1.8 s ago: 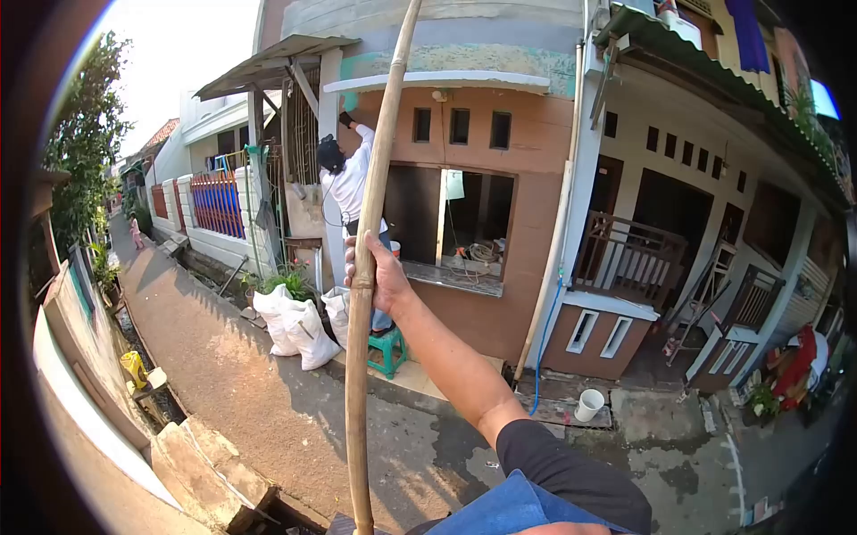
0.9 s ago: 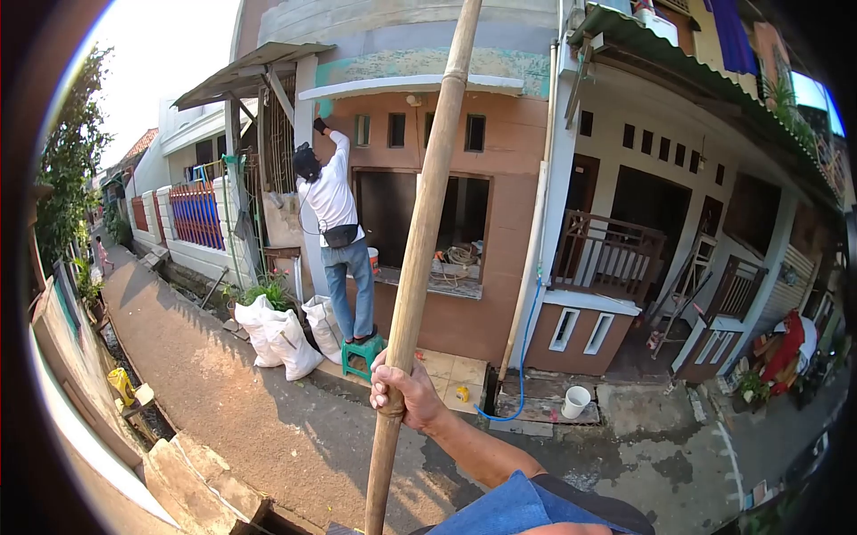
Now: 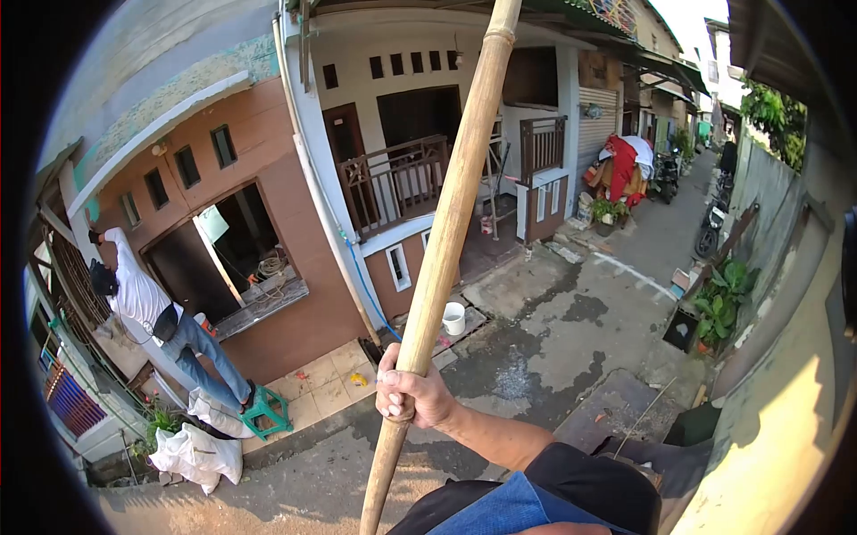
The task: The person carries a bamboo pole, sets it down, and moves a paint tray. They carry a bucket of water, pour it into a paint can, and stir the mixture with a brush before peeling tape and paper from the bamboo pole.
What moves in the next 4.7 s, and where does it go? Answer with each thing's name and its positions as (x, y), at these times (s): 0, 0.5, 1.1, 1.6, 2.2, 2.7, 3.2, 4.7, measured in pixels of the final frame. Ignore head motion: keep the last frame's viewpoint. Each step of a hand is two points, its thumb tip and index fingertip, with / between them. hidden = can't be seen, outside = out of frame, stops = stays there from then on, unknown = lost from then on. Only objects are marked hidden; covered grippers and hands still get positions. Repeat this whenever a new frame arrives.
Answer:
long bamboo pole with paint roller: (451, 221) (569, 266) (602, 324) (596, 365) (590, 393) (600, 398) (602, 396) (601, 365)
left hand: (404, 393)/(392, 388) (390, 436)/(380, 431) (360, 499)/(351, 495) unknown
right hand: (387, 376)/(391, 374) (496, 371)/(490, 371) (533, 390)/(527, 394) unknown

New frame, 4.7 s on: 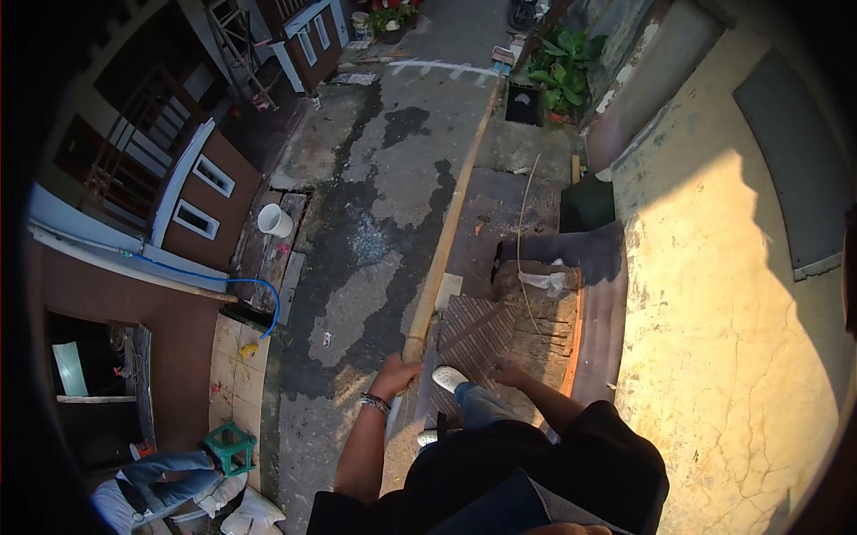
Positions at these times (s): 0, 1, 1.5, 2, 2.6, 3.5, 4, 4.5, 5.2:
long bamboo pole with paint roller: (443, 247) (456, 256) (464, 228) (473, 223) (460, 239) (450, 251) hidden hidden (385, 263)
left hand: (422, 367)/(414, 366) (429, 412)/(417, 412) (449, 353)/(428, 325) (455, 358)/(435, 331) (420, 444)/(402, 417) (408, 434)/(381, 411) unknown
right hand: (487, 376)/(493, 363) (491, 363)/(498, 350) (445, 266)/(468, 239) (450, 277)/(472, 248) (419, 362)/(442, 335) (421, 358)/(421, 343) unknown

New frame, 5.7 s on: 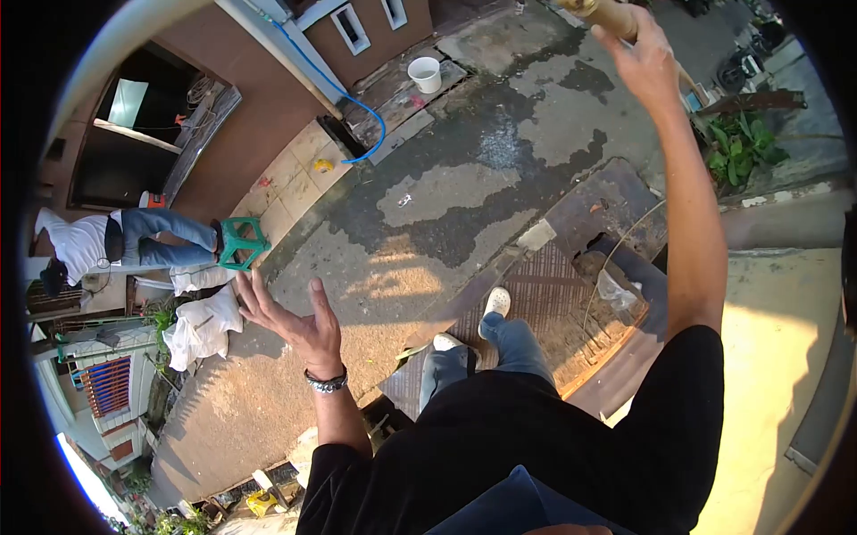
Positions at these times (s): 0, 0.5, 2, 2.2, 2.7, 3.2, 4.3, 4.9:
long bamboo pole with paint roller: (656, 53) hidden hidden (606, 263) (571, 251) (661, 173) stops

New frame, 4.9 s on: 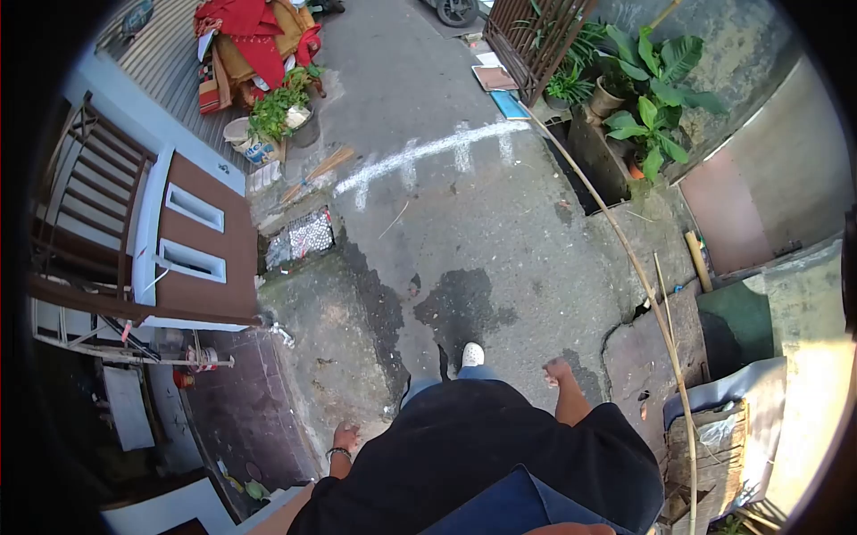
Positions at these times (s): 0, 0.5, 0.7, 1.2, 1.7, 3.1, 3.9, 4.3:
blue board: (508, 104) (508, 104) (508, 104) (508, 104) (508, 104) (507, 95) (494, 70) (494, 69)
left hand: (355, 426)/(349, 421) (353, 208)/(348, 211) (391, 109)/(384, 110) (450, 47)/(444, 51) (441, 30)/(441, 32) (480, 79)/(478, 81) (480, 76)/(478, 78) (474, 73)/(469, 76)
right hand: (542, 368)/(545, 371) (531, 219)/(536, 220) (542, 172)/(546, 178) (540, 36)/(543, 40) (498, 76)/(500, 83) (503, 109)/(506, 113) (496, 90)/(503, 90) (490, 103)/(496, 103)

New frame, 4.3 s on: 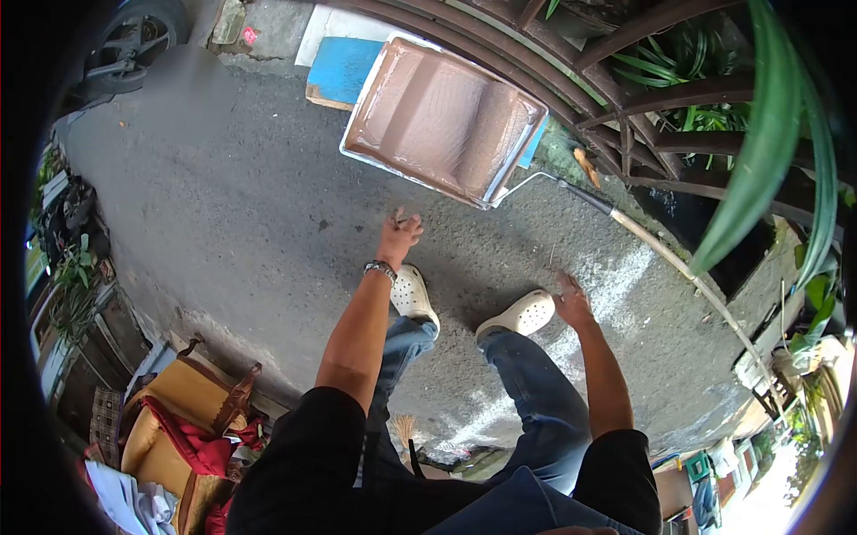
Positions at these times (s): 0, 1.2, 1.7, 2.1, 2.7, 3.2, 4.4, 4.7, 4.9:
paint tray with brown paint: (443, 122) (443, 122) (445, 121) (445, 123) (434, 129) (439, 128) (438, 112) (423, 115) (417, 115)
blue board: (422, 107) (422, 107) (422, 107) (434, 101) (435, 111) (447, 125) (495, 127) (502, 145) (498, 143)
left hand: (418, 217)/(405, 211) (428, 209)/(429, 206) (480, 203)/(488, 204) (475, 206)/(484, 206) (468, 212)/(477, 210) (475, 208)/(484, 210) (461, 193)/(467, 192) (455, 192)/(464, 192) (447, 193)/(457, 194)
right hand: (560, 292)/(566, 265) (537, 211)/(540, 205) (528, 189)/(528, 179) (521, 160)/(527, 166) (512, 185)/(513, 186) (522, 189)/(527, 187) (525, 179)/(528, 174) (538, 198)/(537, 198) (535, 196)/(534, 195)

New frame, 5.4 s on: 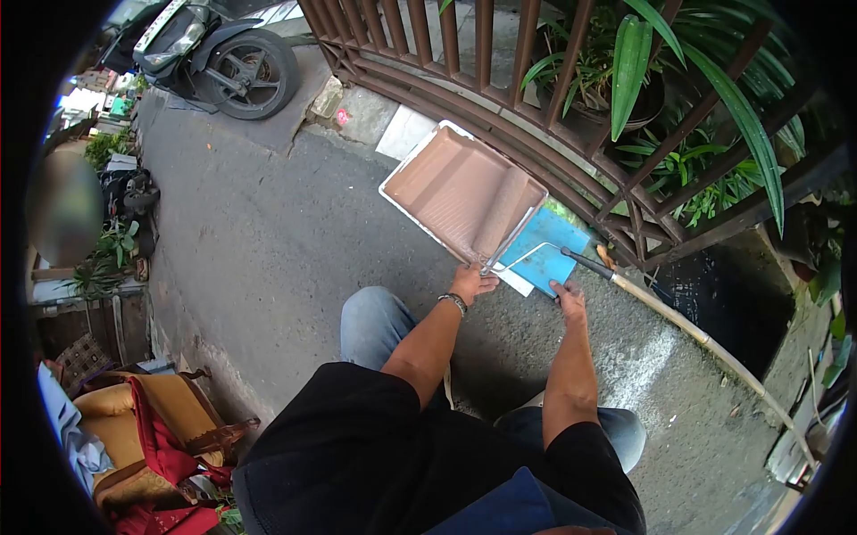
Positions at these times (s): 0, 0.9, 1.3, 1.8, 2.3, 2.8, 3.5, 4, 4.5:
left hand: (479, 262)/(486, 268) (467, 250)/(476, 254) (465, 253)/(471, 260) (475, 265)/(482, 275) (482, 286)/(479, 291) (499, 381)/(496, 356) (261, 492)/(263, 454) outside (157, 401)/(174, 381)
right hand: (552, 281)/(557, 290) (556, 277)/(559, 282) (556, 279)/(560, 282) (566, 284)/(568, 287) (582, 291)/(583, 294) (576, 342)/(579, 343) outside outside outside

